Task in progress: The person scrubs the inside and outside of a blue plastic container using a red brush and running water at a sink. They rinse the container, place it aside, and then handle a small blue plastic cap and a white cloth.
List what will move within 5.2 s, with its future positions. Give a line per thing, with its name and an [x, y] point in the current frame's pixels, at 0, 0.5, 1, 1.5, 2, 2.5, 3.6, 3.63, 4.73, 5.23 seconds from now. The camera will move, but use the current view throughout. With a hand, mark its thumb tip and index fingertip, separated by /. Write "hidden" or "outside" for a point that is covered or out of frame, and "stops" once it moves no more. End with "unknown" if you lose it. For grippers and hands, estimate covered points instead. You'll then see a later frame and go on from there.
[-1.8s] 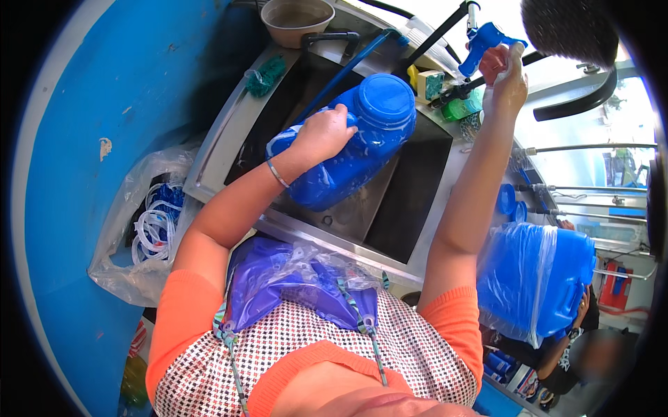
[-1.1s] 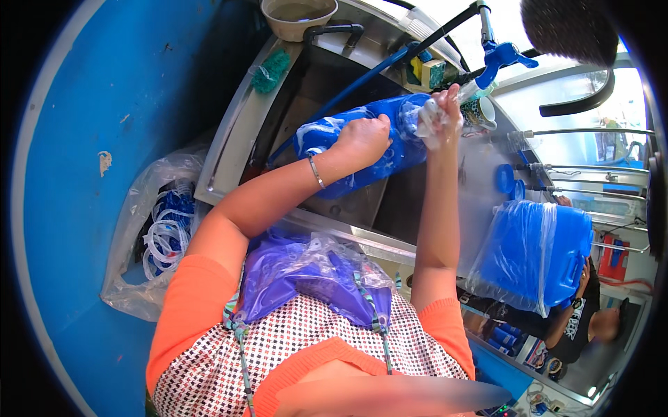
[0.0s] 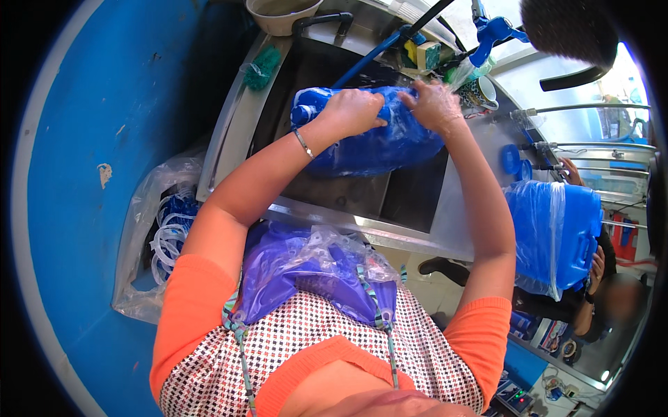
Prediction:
large blue plastic water container: [367, 136] [362, 136] [328, 122] [312, 127] stops
wide blue screw cap: [422, 108] [415, 119] [407, 115] [365, 134] [361, 125] [385, 113] [398, 121] [398, 119] [405, 109] [401, 111]
red toothbrush: [475, 115] [475, 115] [475, 115] [475, 115] [494, 123] [416, 114] [431, 121] [433, 120] [427, 117] [428, 125]
left hand: [381, 126]/[370, 110] [375, 128]/[363, 111] [316, 97]/[303, 89] [362, 149]/[358, 134] [359, 139]/[355, 129] [380, 124]/[384, 114] [390, 127]/[392, 117] [389, 127]/[392, 118] [394, 117]/[394, 113] [395, 130]/[406, 112]
right hand: [409, 93]/[421, 94] [410, 135]/[401, 98] [408, 94]/[412, 90] [432, 107]/[434, 112] [484, 136]/[491, 135] [424, 128]/[416, 113] [431, 131]/[426, 117] [433, 130]/[429, 116] [434, 125]/[426, 106] [432, 127]/[429, 113]

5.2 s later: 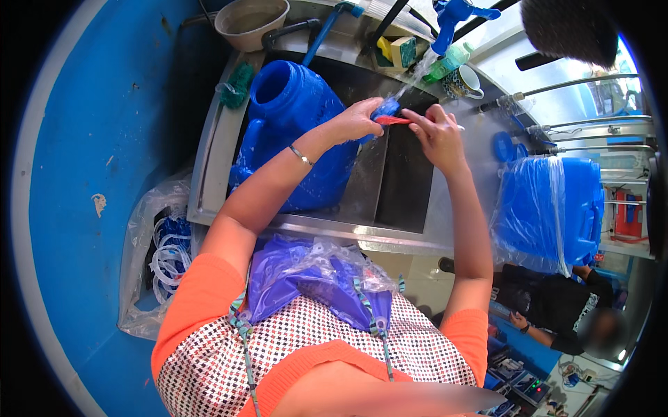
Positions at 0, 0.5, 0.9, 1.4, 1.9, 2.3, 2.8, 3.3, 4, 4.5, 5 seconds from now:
wide blue screw cap: [383, 112] [387, 118] [386, 118] [382, 114] [384, 118] [379, 112] [387, 114] [389, 126] [380, 124] [385, 119] [383, 117]
red toothbrush: [408, 122] [405, 119] [408, 119] [414, 117] [408, 121] [420, 117] [423, 116] [415, 119] [418, 119] stops
left hand: [378, 131]/[388, 111] [378, 129]/[391, 113] [379, 126]/[393, 92] [385, 121]/[386, 99] [385, 124]/[379, 111] [384, 126]/[379, 112] [384, 130]/[393, 109] [388, 128]/[398, 93] [385, 126]/[388, 111] [382, 128]/[394, 95] [385, 129]/[395, 91]
right hand: [415, 124]/[411, 109] [407, 123]/[416, 119] [411, 118]/[421, 119] stops

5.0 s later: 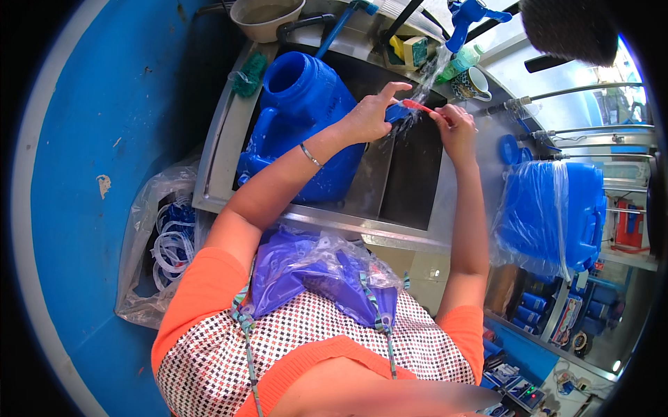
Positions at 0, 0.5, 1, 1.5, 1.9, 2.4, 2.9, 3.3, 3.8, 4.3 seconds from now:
wide blue screw cap: [395, 113] [390, 127] [393, 129] [382, 98] [384, 101] [384, 124] [389, 109] [376, 95] [376, 92] [382, 116]
red toothbrush: [432, 113] [433, 113] [416, 119] [416, 128] [407, 130] [415, 116] [418, 120] [405, 120] [372, 144] [421, 109]
left hand: [396, 124]/[407, 88] [399, 123]/[400, 99] [394, 122]/[405, 103] [369, 83]/[369, 83] [354, 90]/[369, 94] [373, 91]/[384, 98] [377, 86]/[381, 83] [364, 81]/[385, 85] [370, 90]/[382, 74] [383, 98]/[396, 101]
right hand: [424, 115]/[433, 115] [424, 117]/[433, 117] [418, 118]/[427, 118] [411, 129]/[422, 130] [407, 131]/[415, 131] [412, 118]/[414, 124] [394, 127]/[398, 124] [405, 133]/[405, 111] [375, 151]/[373, 140] [426, 117]/[418, 107]

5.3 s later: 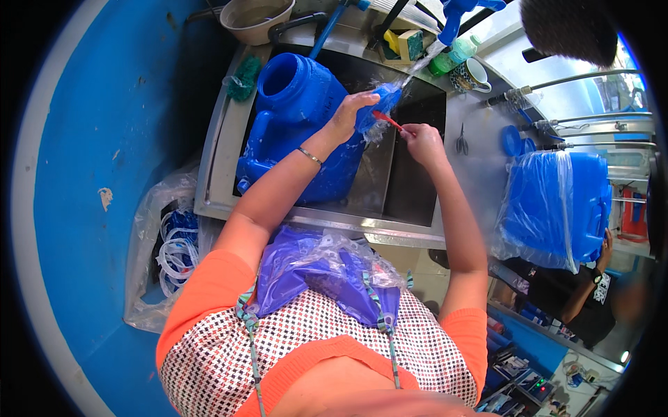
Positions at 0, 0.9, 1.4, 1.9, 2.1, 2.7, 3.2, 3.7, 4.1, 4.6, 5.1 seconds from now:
large blue plastic water container: [299, 128] [299, 128] [299, 128] [299, 128] [302, 134] [349, 129] [348, 133] [347, 124] [346, 122] [350, 125] [327, 122]
wide blue screw cap: [378, 107] [374, 116] [394, 129] [412, 104] [482, 121] [491, 146] stops
red toothbrush: [400, 127] [413, 114] [461, 113] [457, 114] [457, 114] [457, 114] [450, 113] [388, 114] [403, 122] [390, 109] [391, 118]
left hand: [370, 93]/[382, 92] [371, 91]/[386, 105] [370, 102]/[398, 109] [322, 86]/[328, 84] [257, 108]/[248, 112] [364, 118]/[346, 108] [357, 130]/[338, 120] [361, 105]/[344, 99] [364, 105]/[345, 100] [365, 112]/[346, 105] [328, 104]/[308, 101]
right hand: [397, 134]/[397, 133] [410, 118]/[408, 111] [462, 120]/[461, 110] [409, 122]/[412, 110] [473, 132]/[482, 121] [418, 87]/[420, 72] [457, 122]/[458, 116] [405, 142]/[397, 120] [413, 138]/[403, 118] [410, 132]/[400, 114] [395, 134]/[393, 118]

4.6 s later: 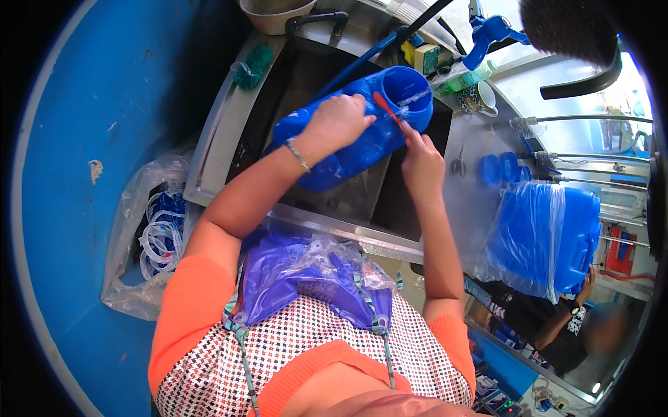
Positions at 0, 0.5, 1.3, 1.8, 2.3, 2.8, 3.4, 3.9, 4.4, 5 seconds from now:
large blue plastic water container: [353, 129] [331, 123] [350, 147] [350, 145] [334, 124] [362, 139] [372, 146] [373, 145] [369, 131] [366, 131]
red toothbrush: [397, 120] [396, 129] [404, 149] [407, 141] [407, 136] [442, 80] [438, 117] [452, 104] [431, 102] [427, 99]
left hand: [372, 119]/[354, 110] [336, 106]/[315, 100] [351, 160]/[343, 133] [351, 156]/[340, 130] [349, 101]/[327, 97] [380, 134]/[365, 127] [402, 150]/[385, 157] [402, 150]/[381, 144] [388, 133]/[369, 106] [385, 135]/[366, 108]
right hand: [413, 146]/[406, 127] [398, 146]/[399, 130] [438, 149]/[417, 142] [438, 140]/[421, 135] [410, 152]/[409, 138] [455, 85]/[451, 79] [457, 108]/[453, 101] [465, 95]/[466, 93] [443, 105]/[437, 102] [439, 108]/[432, 103]

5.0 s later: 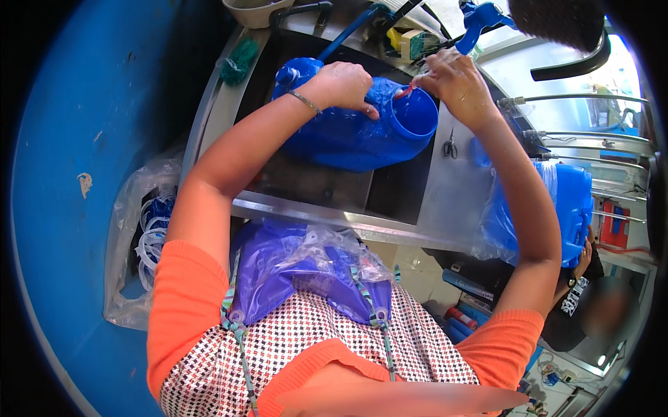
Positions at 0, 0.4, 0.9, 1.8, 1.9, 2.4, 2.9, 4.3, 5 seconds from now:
large blue plastic water container: [355, 119] [347, 117] [342, 115] [340, 112] [335, 111] [330, 112] [351, 134] [346, 109] [317, 117]
red toothbrush: [415, 83] [449, 91] [398, 114] [388, 109] [408, 113] [407, 108] [415, 134] [454, 143] hidden
left hand: [374, 122]/[353, 96] [378, 107]/[350, 92] [370, 98]/[350, 84] [363, 95]/[343, 84] [354, 87]/[332, 79] [343, 95]/[323, 87] [356, 145]/[346, 116] [376, 92]/[368, 94] [354, 73]/[341, 83]
right hand: [427, 92]/[420, 87] [460, 92]/[455, 93] [405, 127]/[398, 110] [400, 126]/[394, 110] [408, 126]/[406, 110] [408, 120]/[407, 112] [432, 138]/[420, 136] [456, 153]/[460, 150] [377, 100]/[387, 87]

